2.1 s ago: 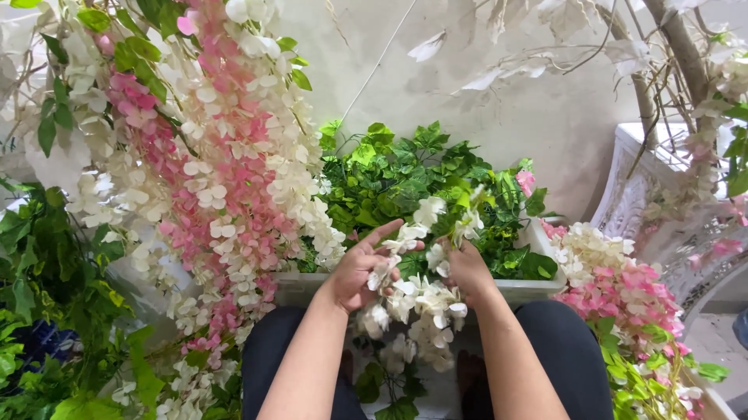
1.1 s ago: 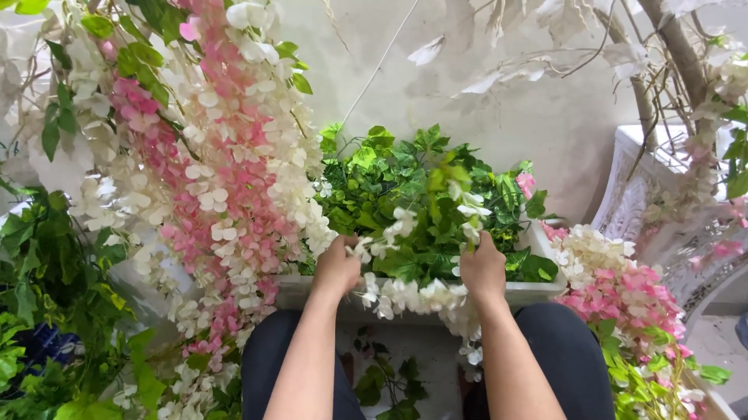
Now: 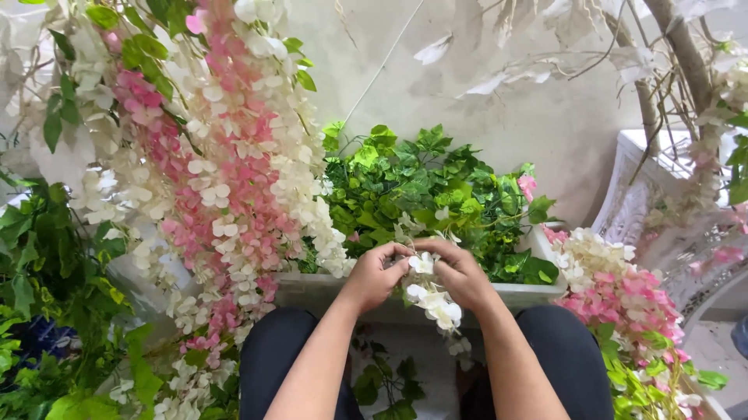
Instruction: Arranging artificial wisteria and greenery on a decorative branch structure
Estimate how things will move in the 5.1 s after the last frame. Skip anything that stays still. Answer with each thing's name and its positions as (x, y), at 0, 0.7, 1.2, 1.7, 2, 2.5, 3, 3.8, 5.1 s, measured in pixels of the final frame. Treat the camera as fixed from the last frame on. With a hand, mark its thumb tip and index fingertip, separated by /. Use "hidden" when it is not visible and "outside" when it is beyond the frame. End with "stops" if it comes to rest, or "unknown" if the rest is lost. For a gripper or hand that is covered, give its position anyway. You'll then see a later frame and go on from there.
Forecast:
white artificial wisteria sprig: (430, 286) (421, 271) (438, 259) (437, 266) (424, 255) (418, 280) (415, 309) (419, 274) (409, 277)
left hand: (409, 265)/(414, 259) (404, 267)/(409, 255) (387, 240)/(382, 243) (400, 253)/(403, 258) (373, 232)/(380, 239) (398, 258)/(404, 266) (402, 256)/(387, 262) (383, 250)/(374, 215) (414, 257)/(404, 238)
right hand: (439, 267)/(410, 245) (434, 240)/(430, 250) (502, 231)/(489, 242) (464, 233)/(451, 247) (462, 224)/(436, 247) (426, 237)/(419, 262) (453, 255)/(472, 255) (434, 257)/(433, 238) (423, 258)/(415, 266)

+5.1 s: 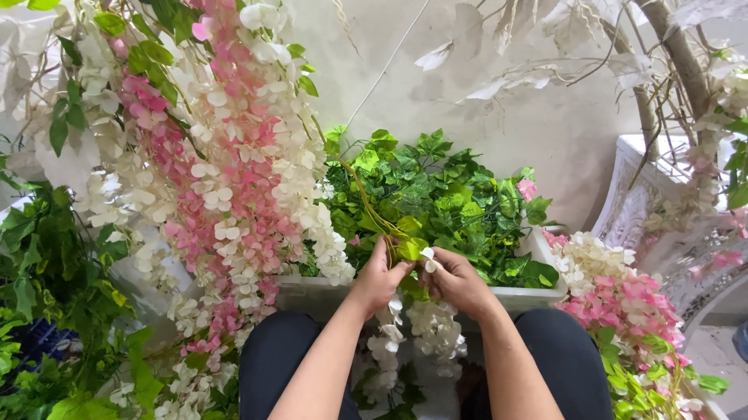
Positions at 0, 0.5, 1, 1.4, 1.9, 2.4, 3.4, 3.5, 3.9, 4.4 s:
white artificial wisteria sprig: (411, 280) (410, 283) (412, 293) (410, 291) (409, 293) (425, 313) (420, 303) (421, 302) (417, 313) (409, 307)
left hand: (416, 261)/(407, 241) (408, 263)/(406, 250) (399, 246)/(405, 240) (395, 234)/(405, 236) (403, 256)/(411, 257) (425, 268)/(434, 272) (420, 262)/(412, 272) (417, 258)/(411, 271) (420, 261)/(420, 279) (414, 264)/(419, 266)
right hand: (426, 261)/(418, 269) (437, 278)/(424, 261) (434, 258)/(429, 270) (434, 268)/(425, 269) (452, 248)/(444, 231) (452, 235)/(439, 250) (446, 238)/(429, 253) (445, 239)/(430, 259) (445, 237)/(432, 256) (414, 264)/(414, 258)

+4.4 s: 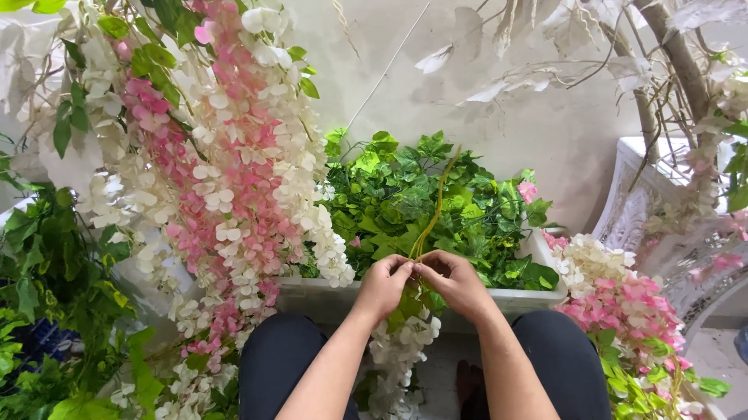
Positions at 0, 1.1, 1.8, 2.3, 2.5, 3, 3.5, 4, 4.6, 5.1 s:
white artificial wisteria sprig: (409, 309) (407, 314) (408, 307) (404, 312) (414, 326) (418, 326) (422, 324) (417, 330) (419, 329) (417, 336)
left hand: (413, 266)/(419, 268) (404, 249)/(415, 245) (405, 249)/(412, 246) (407, 255)/(420, 254) (428, 269)/(440, 270) (440, 280)/(447, 284) (446, 281)/(452, 285) (444, 276)/(451, 290) (442, 281)/(450, 294) (447, 294)/(445, 311)
right hand: (413, 267)/(414, 261) (426, 254)/(424, 263) (409, 275)/(406, 277) (427, 279)/(416, 268) (430, 255)/(420, 253) (446, 240)/(435, 239) (447, 240)/(435, 240) (448, 238)/(438, 240) (450, 237)/(440, 239) (437, 256)/(433, 255)

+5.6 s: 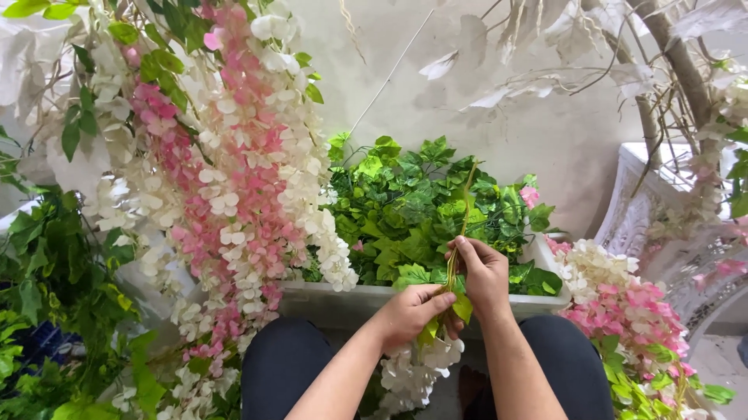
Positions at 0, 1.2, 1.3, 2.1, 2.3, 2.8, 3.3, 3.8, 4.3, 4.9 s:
white artificial wisteria sprig: (428, 336) (405, 328) (398, 328) (404, 336) (396, 329) (386, 333) (402, 337) (417, 330) (416, 327) (415, 324)
left hand: (455, 297)/(462, 312) (417, 264)/(417, 278) (410, 259)/(412, 274) (409, 262)/(424, 276) (381, 248)/(398, 256) (381, 243)/(397, 252) (425, 270)/(435, 282) (431, 279)/(445, 283) (429, 261)/(439, 260) (409, 256)/(417, 257)
right hand: (459, 239)/(448, 246) (426, 270)/(420, 257) (415, 280)/(409, 270) (445, 257)/(454, 234) (419, 266)/(396, 279) (396, 324)/(382, 333) (437, 260)/(435, 244) (468, 250)/(455, 252) (418, 282)/(412, 255) (412, 281)/(411, 283)

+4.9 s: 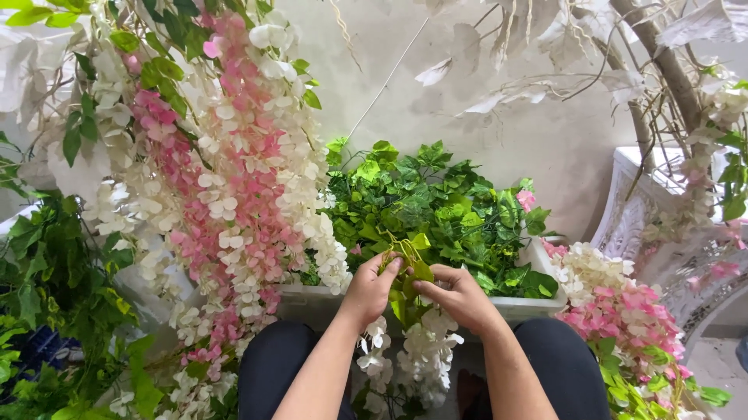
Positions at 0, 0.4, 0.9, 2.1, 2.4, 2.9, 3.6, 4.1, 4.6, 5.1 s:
left hand: (403, 259)/(412, 260) (395, 255)/(405, 255) (412, 267)/(411, 270) (405, 271)/(400, 268) (408, 271)/(402, 268) (429, 293)/(419, 283) (419, 303)/(416, 282) (427, 300)/(431, 295) (425, 290)/(433, 304) (432, 290)/(442, 307)
right hand: (406, 284)/(405, 286) (407, 296)/(410, 297) (409, 286)/(410, 290) (407, 307)/(406, 302) (408, 312)/(399, 290) (415, 276)/(412, 270) (425, 273)/(440, 263) (439, 260)/(432, 251) (439, 258)/(432, 250) (437, 255)/(434, 257)

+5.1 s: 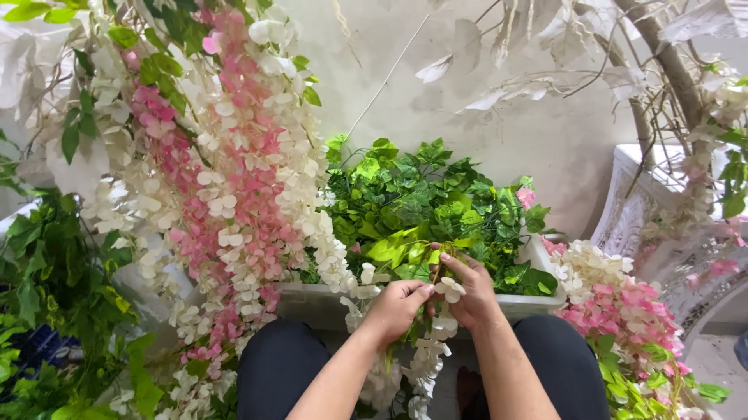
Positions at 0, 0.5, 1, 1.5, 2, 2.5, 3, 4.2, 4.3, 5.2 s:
white artificial wisteria sprig: (417, 321) (415, 324) (414, 302) (409, 313) (414, 316) (424, 333) (424, 332) (403, 338) (405, 338) (400, 343)
left hand: (432, 287)/(442, 304) (432, 291)/(439, 304) (397, 259)/(398, 260) (405, 264)/(416, 268) (425, 275)/(429, 282) (444, 294)/(450, 304) (439, 278)/(435, 303) (410, 266)/(431, 277) (414, 270)/(429, 281) (406, 265)/(422, 278)
right hand: (438, 253)/(435, 255) (437, 257)/(426, 249) (419, 283)/(410, 271) (414, 289)/(406, 296) (449, 269)/(445, 241) (441, 253)/(443, 228) (426, 274)/(436, 293) (424, 268)/(443, 274) (425, 273)/(442, 287) (414, 315)/(397, 301)

